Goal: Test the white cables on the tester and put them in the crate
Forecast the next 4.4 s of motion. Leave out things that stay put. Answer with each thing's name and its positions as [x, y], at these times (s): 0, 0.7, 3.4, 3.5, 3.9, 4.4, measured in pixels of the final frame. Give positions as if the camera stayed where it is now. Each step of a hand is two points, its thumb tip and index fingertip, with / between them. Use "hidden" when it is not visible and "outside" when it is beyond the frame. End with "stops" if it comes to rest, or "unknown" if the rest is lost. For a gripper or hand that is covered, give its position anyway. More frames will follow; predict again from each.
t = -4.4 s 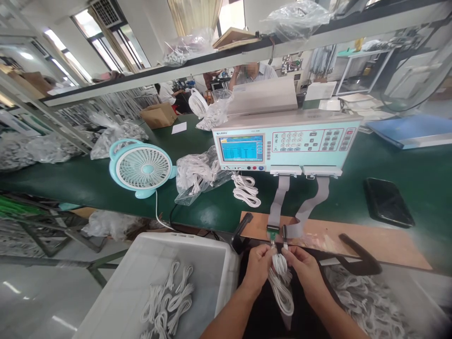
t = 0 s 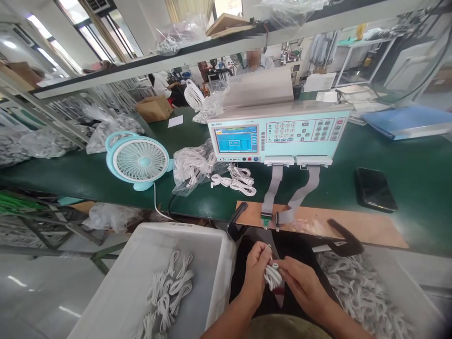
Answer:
coiled white cable: [273, 276] [279, 254] hidden hidden [276, 252] [303, 285]
coiled white cable: hidden hidden hidden hidden [256, 248] [268, 265]
coiled white cable: hidden hidden hidden hidden [249, 276] [263, 301]
left hand: [271, 249]/[269, 258] [274, 239]/[275, 247] unknown
right hand: [283, 271]/[271, 269] [277, 236]/[276, 244] unknown

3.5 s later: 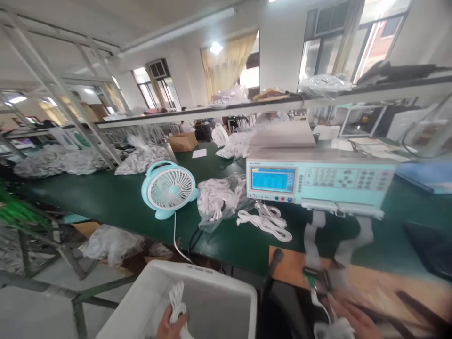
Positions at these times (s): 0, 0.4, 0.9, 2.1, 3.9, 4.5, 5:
coiled white cable: hidden [342, 337] outside hidden hidden hidden hidden
coiled white cable: hidden [312, 324] outside outside outside outside outside

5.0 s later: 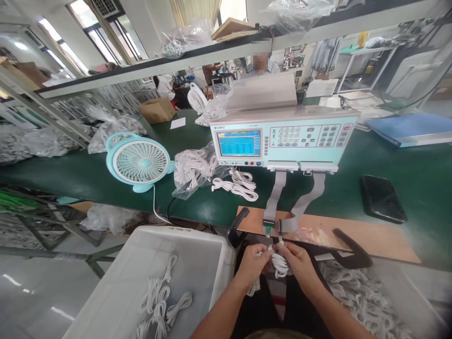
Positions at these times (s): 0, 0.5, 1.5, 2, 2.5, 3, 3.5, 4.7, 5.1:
coiled white cable: [280, 265] [279, 262] [276, 259] [277, 259] [274, 254] [274, 255] hidden hidden hidden
coiled white cable: [254, 285] [254, 278] [270, 280] [271, 280] [277, 271] [276, 273] [278, 297] [279, 294] [289, 277]
left hand: [272, 250]/[271, 259] [270, 245]/[269, 258] [269, 241]/[272, 250] [270, 240]/[272, 249] [271, 236]/[268, 248] [270, 236]/[266, 250] [267, 249]/[271, 264] [275, 265]/[267, 266] [284, 257]/[277, 258]
right hand: [277, 244]/[276, 253] [276, 241]/[273, 247] [277, 240]/[271, 241] [277, 240]/[272, 244] [277, 241]/[275, 248] [277, 242]/[277, 248] [325, 286]/[329, 285] [285, 294]/[280, 292] [295, 264]/[288, 273]

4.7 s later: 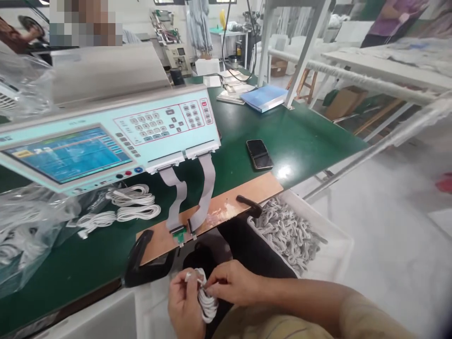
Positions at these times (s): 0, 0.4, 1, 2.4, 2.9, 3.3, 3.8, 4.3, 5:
coiled white cable: [205, 298] [207, 275] [195, 263] hidden hidden hidden [195, 265] hidden hidden
coiled white cable: hidden hidden outside outside outside outside [200, 256] [222, 279] [233, 284]
coiled white cable: hidden hidden hidden hidden hidden outside [172, 316] [189, 293] outside
left hand: [193, 274]/[190, 277] [196, 260]/[195, 262] [181, 256]/[187, 256] [92, 334]/[111, 323] outside outside [176, 284]/[181, 254] [189, 275]/[198, 270] [219, 268]/[227, 281]
right hand: [209, 292]/[206, 295] [206, 259]/[207, 269] [184, 249]/[192, 257] unknown

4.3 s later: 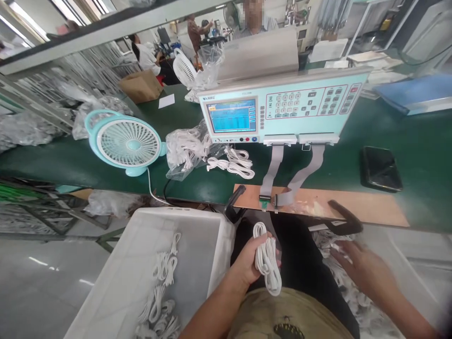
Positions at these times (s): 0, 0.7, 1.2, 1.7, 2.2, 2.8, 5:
coiled white cable: [268, 259] [277, 270] [278, 251] [275, 244] [273, 236] [273, 232] [271, 225]
coiled white cable: [262, 247] [272, 302] [253, 270] [255, 261] [258, 253] [255, 247] [266, 252]
left hand: [267, 235]/[271, 236] [289, 248]/[294, 263] [274, 242]/[272, 241] [274, 229]/[270, 233] [268, 220]/[264, 224] [266, 214]/[265, 223] [272, 216]/[270, 227]

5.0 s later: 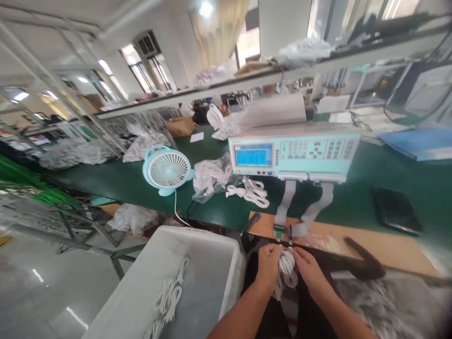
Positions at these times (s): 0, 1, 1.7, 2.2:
coiled white cable: [281, 285] [301, 325] [291, 281] [296, 282]
left hand: [287, 247]/[285, 259] [296, 267]/[298, 277] [298, 284]/[298, 285] [289, 271]/[292, 270]

